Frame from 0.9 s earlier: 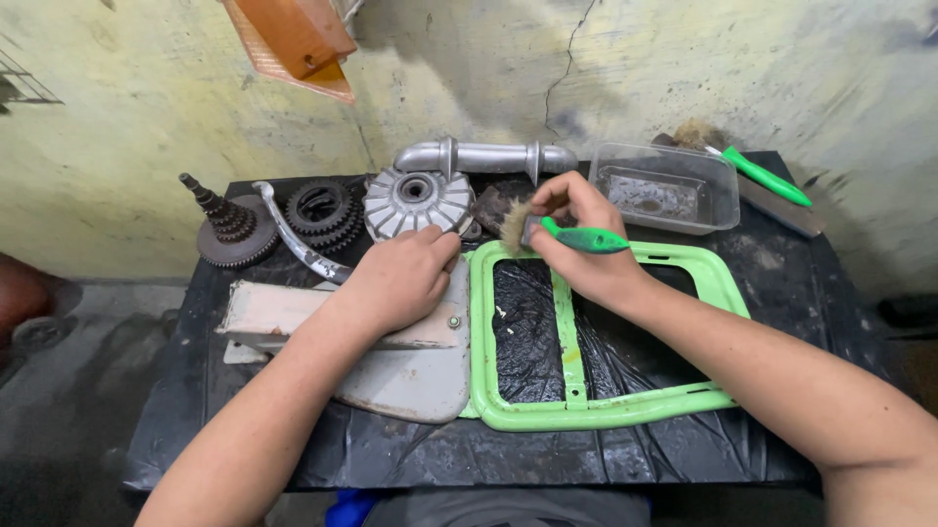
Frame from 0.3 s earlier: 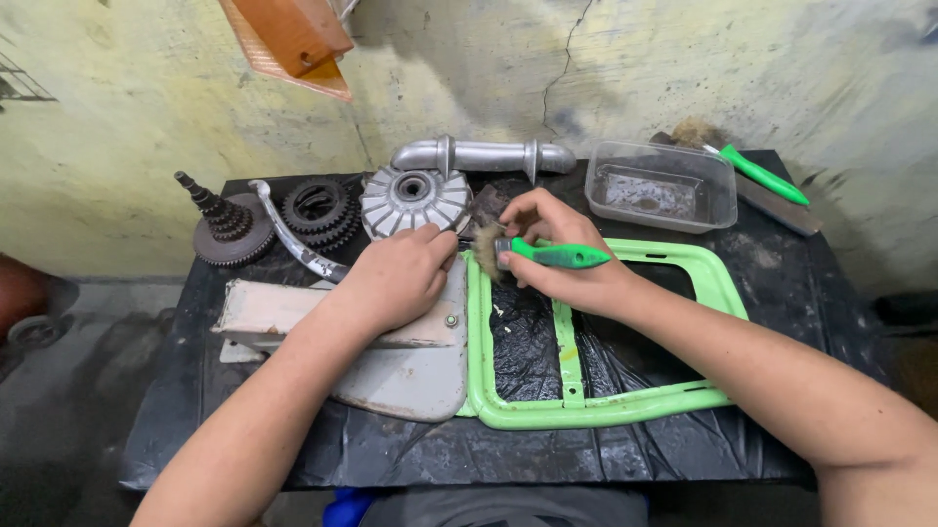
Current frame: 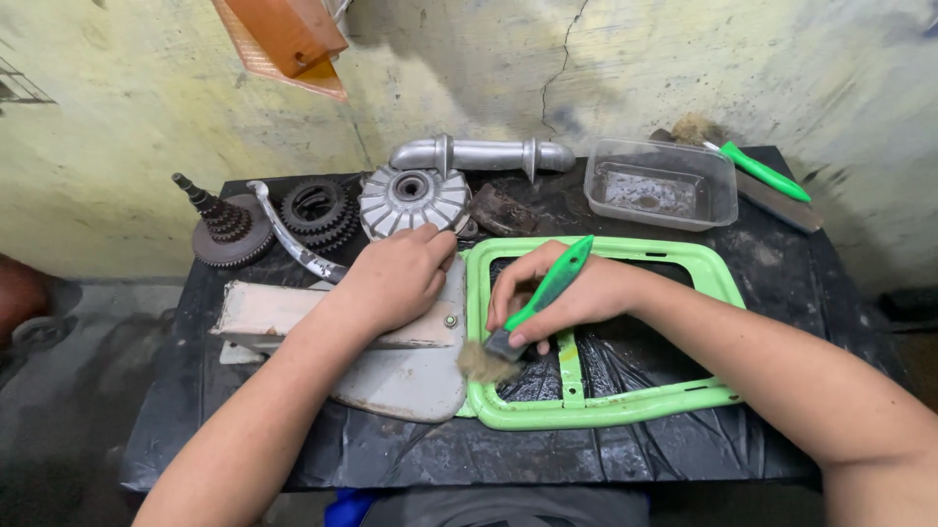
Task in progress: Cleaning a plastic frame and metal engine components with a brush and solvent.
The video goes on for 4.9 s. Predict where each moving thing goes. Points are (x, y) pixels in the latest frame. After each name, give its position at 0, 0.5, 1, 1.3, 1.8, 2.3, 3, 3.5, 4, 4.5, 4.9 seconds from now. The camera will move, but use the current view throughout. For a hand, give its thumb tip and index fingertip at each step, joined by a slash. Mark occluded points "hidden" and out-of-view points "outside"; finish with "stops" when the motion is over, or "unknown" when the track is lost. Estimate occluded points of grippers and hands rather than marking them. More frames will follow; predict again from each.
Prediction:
green-handled paintbrush: (531, 307) (566, 233) (542, 267) (533, 302) (555, 241) (533, 305) (533, 271) (548, 233) (538, 307) (558, 230) (571, 230)
right hand: (509, 348)/(495, 324) (542, 221)/(538, 216) (505, 283)/(496, 278) (500, 328)/(485, 328) (528, 227)/(536, 187) (514, 351)/(503, 321) (498, 294)/(498, 282) (509, 232)/(510, 223) (505, 345)/(496, 340) (524, 219)/(520, 222) (548, 224)/(567, 236)

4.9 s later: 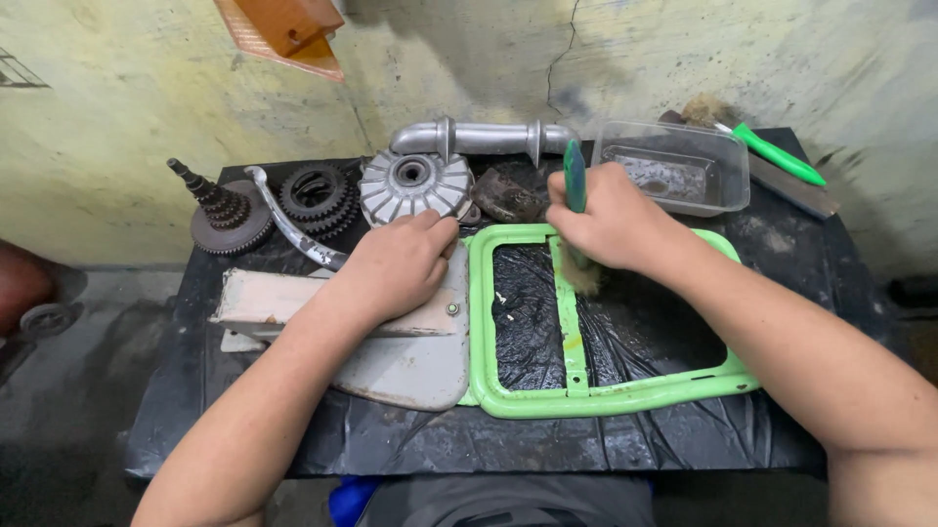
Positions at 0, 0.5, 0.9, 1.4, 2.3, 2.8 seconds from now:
green-handled paintbrush: (576, 214) (601, 211) (607, 207) (589, 209) (597, 203) (662, 197)
right hand: (553, 208)/(572, 220) (567, 224)/(576, 234) (573, 233)/(567, 222) (571, 235)/(552, 222) (582, 217)/(563, 204) (659, 204)/(670, 237)

